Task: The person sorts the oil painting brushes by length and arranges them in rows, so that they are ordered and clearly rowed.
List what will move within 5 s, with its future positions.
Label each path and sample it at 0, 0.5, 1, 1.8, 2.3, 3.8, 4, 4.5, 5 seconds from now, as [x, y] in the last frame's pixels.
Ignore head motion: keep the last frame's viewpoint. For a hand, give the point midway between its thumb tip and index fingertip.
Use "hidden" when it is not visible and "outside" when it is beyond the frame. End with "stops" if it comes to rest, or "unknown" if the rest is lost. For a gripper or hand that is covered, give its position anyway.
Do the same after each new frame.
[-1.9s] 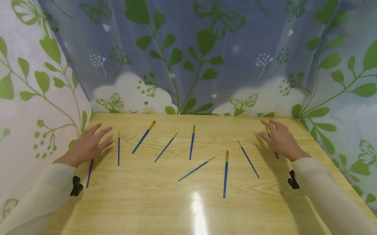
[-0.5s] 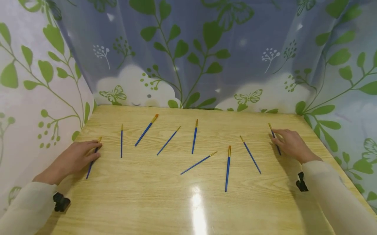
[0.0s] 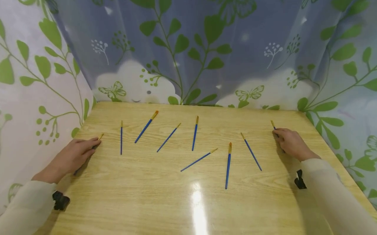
short blue paintbrush with small flat tip: [277, 136] [277, 134] [275, 134] [272, 136] [271, 137] [266, 135] [264, 135] [255, 136] [243, 132]
right hand: [271, 133] [273, 134] [273, 133] [271, 136] [266, 137] [257, 129] [255, 129] [247, 128] [236, 125]

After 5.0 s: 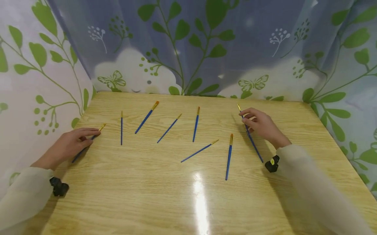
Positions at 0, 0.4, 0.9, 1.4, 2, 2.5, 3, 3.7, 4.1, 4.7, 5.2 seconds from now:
short blue paintbrush with small flat tip: [245, 124] [231, 120] [220, 119] [212, 120] stops
right hand: [238, 117] [225, 115] [216, 114] [208, 115] [207, 117] [208, 115] [212, 114] [230, 118] [239, 124] [244, 132] [244, 134]

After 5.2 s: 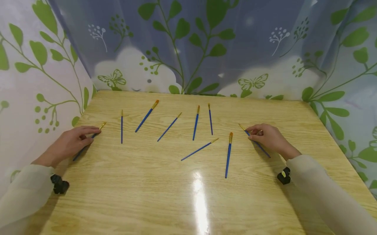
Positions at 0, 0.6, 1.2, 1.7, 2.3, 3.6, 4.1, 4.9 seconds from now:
thin blue paintbrush with pointed tip: [254, 140] [254, 137] [254, 135] [254, 135] [254, 134] [257, 126] [255, 120] [249, 122]
right hand: [243, 133] [245, 133] [246, 133] [250, 135] [250, 134] [251, 124] [248, 118] [242, 121]

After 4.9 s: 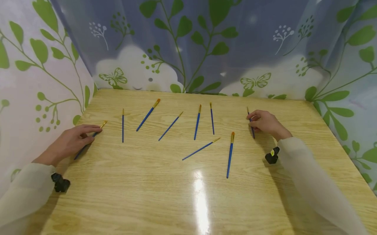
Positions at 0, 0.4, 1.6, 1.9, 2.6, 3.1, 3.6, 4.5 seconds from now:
thick blue paintbrush with orange bristles: [230, 155] [230, 155] [230, 155] [230, 155] [230, 155] [230, 155] [230, 155] [241, 150]
right hand: [244, 121] [243, 121] [242, 119] [237, 124] [230, 136] [226, 144] [225, 146] [230, 144]

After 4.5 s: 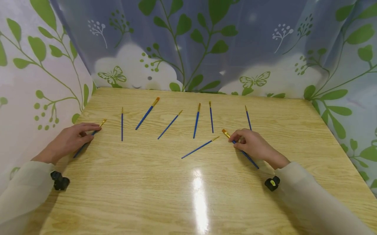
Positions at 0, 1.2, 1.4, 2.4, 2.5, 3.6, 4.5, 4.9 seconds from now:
thick blue paintbrush with orange bristles: [240, 149] [242, 147] [242, 147] [251, 139] [251, 138] [266, 136] [278, 140] [283, 143]
right hand: [229, 142] [233, 142] [233, 141] [241, 131] [242, 130] [257, 125] [271, 129] [276, 132]

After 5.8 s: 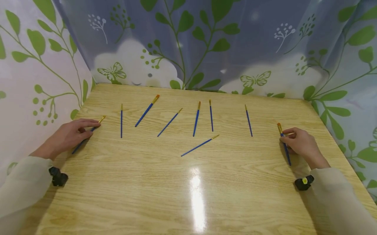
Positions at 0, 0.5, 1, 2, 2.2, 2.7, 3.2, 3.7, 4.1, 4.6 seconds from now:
right hand: [278, 134] [276, 131] [266, 129] [240, 130] [235, 131] [223, 132] [214, 133] [207, 137] [201, 140] [200, 144]

